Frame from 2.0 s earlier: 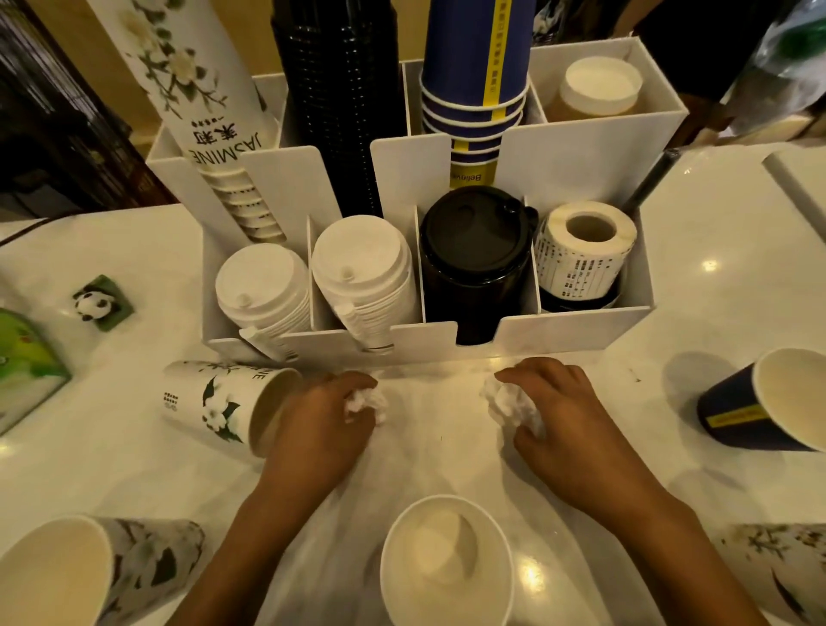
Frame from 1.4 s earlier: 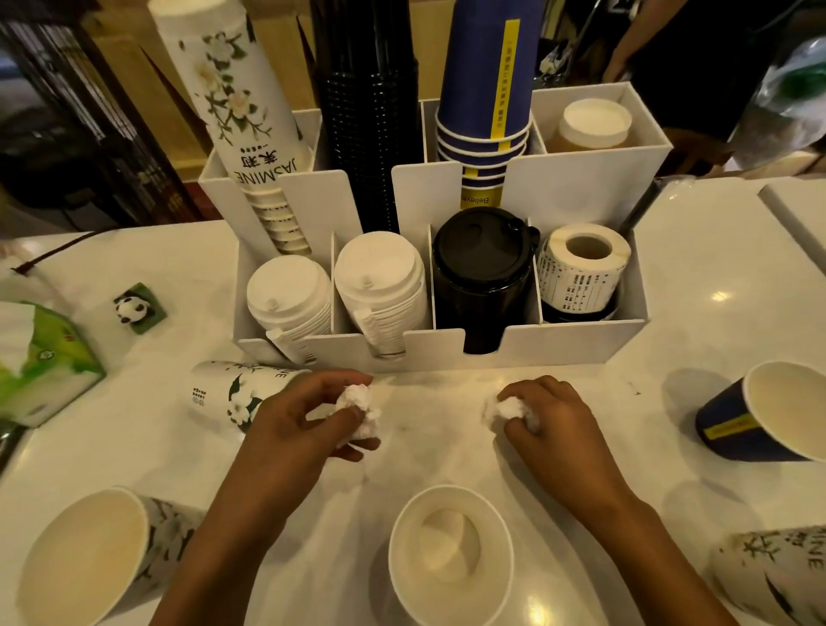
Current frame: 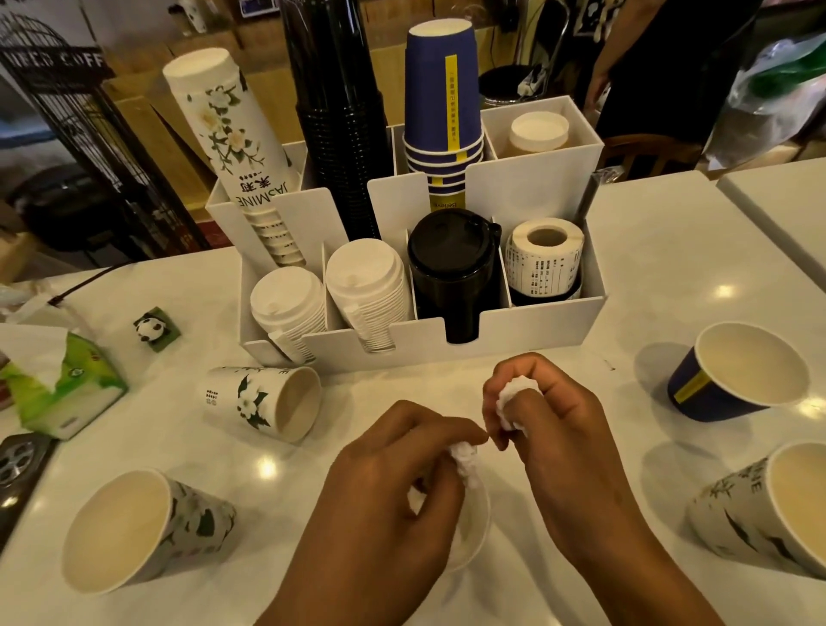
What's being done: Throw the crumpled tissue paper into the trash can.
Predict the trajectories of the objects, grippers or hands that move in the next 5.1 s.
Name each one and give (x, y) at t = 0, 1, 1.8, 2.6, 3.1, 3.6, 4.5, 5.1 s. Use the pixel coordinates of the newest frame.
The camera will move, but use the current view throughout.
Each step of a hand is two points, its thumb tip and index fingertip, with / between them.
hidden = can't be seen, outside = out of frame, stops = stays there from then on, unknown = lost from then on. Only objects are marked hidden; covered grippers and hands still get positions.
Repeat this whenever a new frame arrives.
crumpled white tissue: (465, 461) outside outside outside outside outside (569, 550) (563, 557)
crumpled white tissue: (516, 399) outside outside hidden outside outside (636, 603) (649, 607)
left hand: (455, 456)/(491, 442) outside outside outside outside outside (583, 556)/(581, 550) (571, 563)/(566, 552)
right hand: (505, 385)/(480, 406) outside outside unknown

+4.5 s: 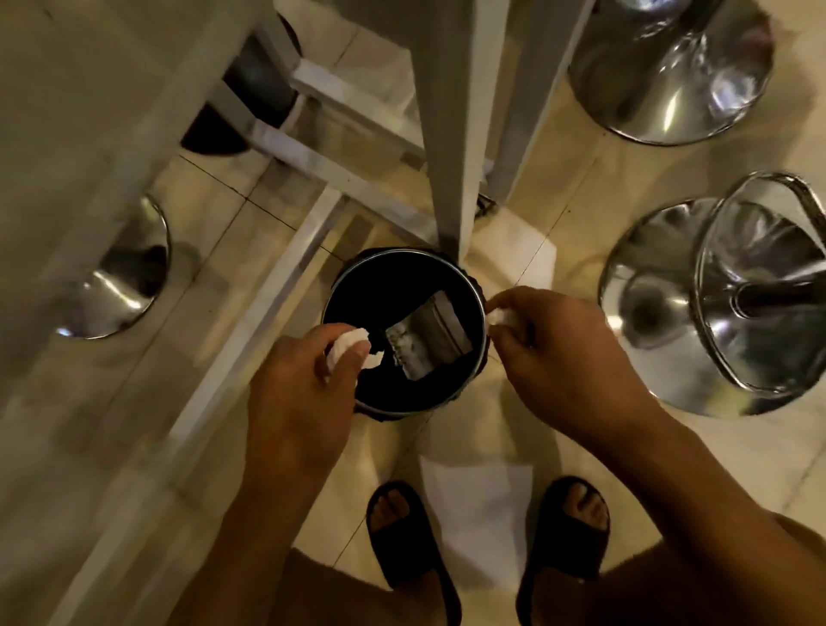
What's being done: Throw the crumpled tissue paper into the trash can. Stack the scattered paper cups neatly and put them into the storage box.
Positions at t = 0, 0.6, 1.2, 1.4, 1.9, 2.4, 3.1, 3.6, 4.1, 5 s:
crumpled white tissue: (351, 348) (410, 339) (392, 347) (392, 347) (392, 347) (392, 347) (392, 347) (392, 347) hidden hidden
crumpled white tissue: (503, 318) (534, 292) (562, 296) (501, 298) (392, 331) (405, 346) (422, 366) (422, 366) hidden hidden
left hand: (358, 341)/(355, 331) (416, 340)/(401, 332) (431, 367)/(392, 330) (425, 413)/(350, 330) (426, 407)/(353, 330) (424, 408)/(354, 327) (426, 419)/(359, 338) outside/(469, 594) unknown
right hand: (496, 320)/(478, 307) (529, 294)/(515, 282) (551, 298)/(538, 280) (489, 301)/(476, 279) (395, 342)/(384, 319) (404, 363)/(399, 346) (530, 403)/(556, 352) outside unknown

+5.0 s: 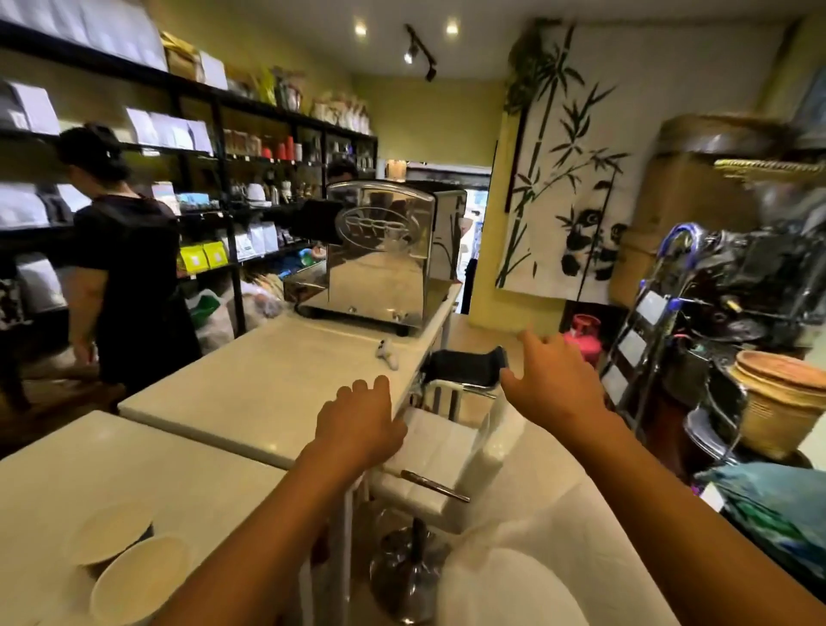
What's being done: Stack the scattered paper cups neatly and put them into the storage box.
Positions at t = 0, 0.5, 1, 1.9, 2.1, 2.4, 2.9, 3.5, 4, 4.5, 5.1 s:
left hand: (407, 418)/(385, 385) (368, 362)/(339, 328) (202, 478)/(146, 426) unknown
right hand: (503, 367)/(519, 341) (505, 320)/(519, 289) (323, 394)/(331, 340) unknown

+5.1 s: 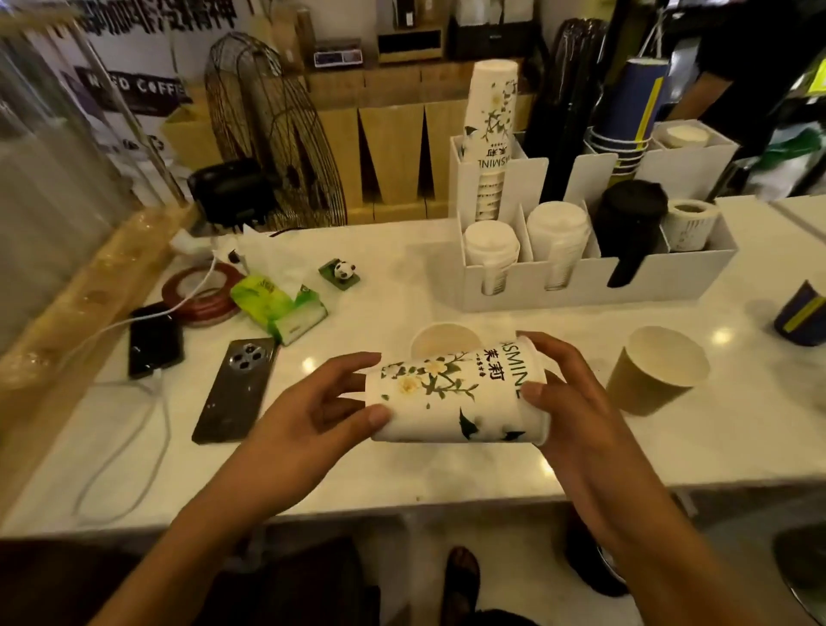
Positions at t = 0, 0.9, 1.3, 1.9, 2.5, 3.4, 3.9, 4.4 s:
white jasmine-print paper cup: (456, 394) (538, 551) (606, 538) (618, 512) (541, 356) (516, 371) (484, 377) (462, 380)
white jasmine-print paper cup: (445, 338) (445, 338) (445, 338) (445, 338) (436, 367) (418, 407) stops
left hand: (382, 423)/(386, 364) outside/(470, 563) (563, 577)/(550, 551) (531, 532)/(562, 530) (486, 409)/(416, 358) (416, 459)/(393, 397) (408, 450)/(396, 397) (407, 448)/(391, 397)
right hand: (528, 406)/(518, 347) (593, 496)/(562, 481) (680, 482)/(626, 447) (694, 448)/(644, 408) (614, 300)/(580, 300) (562, 329)/(552, 309) (515, 337)/(503, 316) (470, 344)/(466, 330)

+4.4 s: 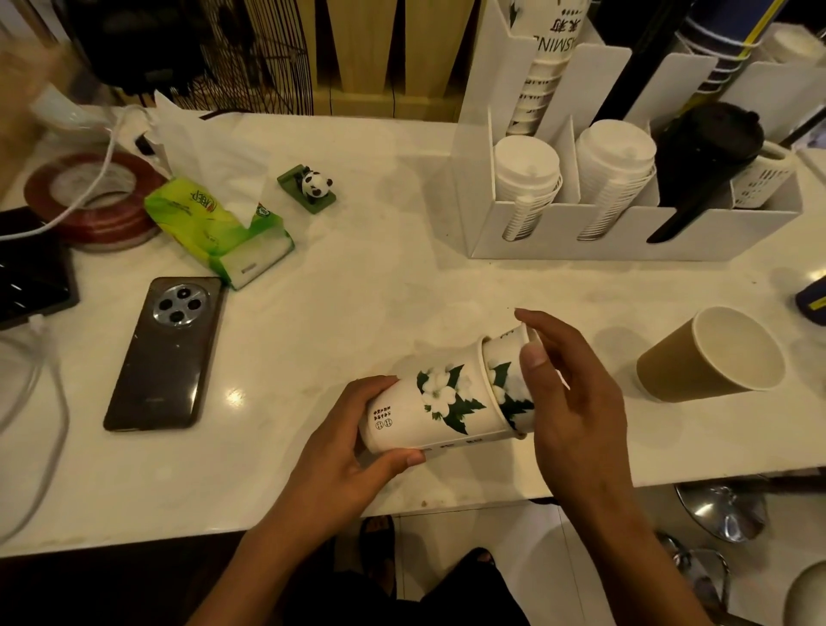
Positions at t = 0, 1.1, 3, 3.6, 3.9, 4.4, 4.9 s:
white jasmine-print paper cup: (510, 381) (490, 372) (556, 308) (651, 308) (608, 314) (565, 321) (581, 327)
white jasmine-print paper cup: (436, 401) (429, 397) hidden hidden hidden (529, 352) (543, 363)
right hand: (543, 343)/(520, 310) (523, 340)/(490, 314) (487, 336)/(520, 268) (518, 341)/(577, 266) (598, 389)/(650, 281) outside outside

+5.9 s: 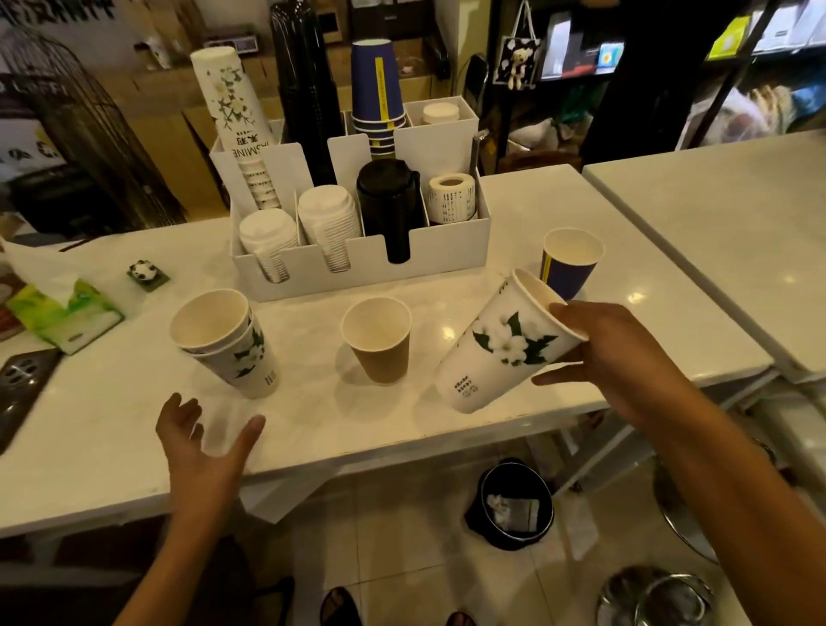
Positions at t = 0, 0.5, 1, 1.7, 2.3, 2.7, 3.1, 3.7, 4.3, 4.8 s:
white jasmine-print paper cup: (508, 343) (417, 407) (343, 385) (268, 279) (205, 250) (219, 275) (211, 293) (220, 302) stops
left hand: (260, 420)/(186, 392) (377, 495)/(345, 428) (341, 472)/(277, 421) (287, 408)/(212, 380) (279, 384)/(232, 348) (261, 397)/(229, 356) unknown
right hand: (552, 308)/(535, 311) (458, 367)/(426, 384) (371, 335)/(377, 313) (239, 193)/(253, 168) (141, 177)/(188, 159) (149, 227)/(199, 205) (143, 257)/(183, 241) (149, 287)/(187, 260) (151, 295)/(190, 269) (143, 304)/(184, 275)

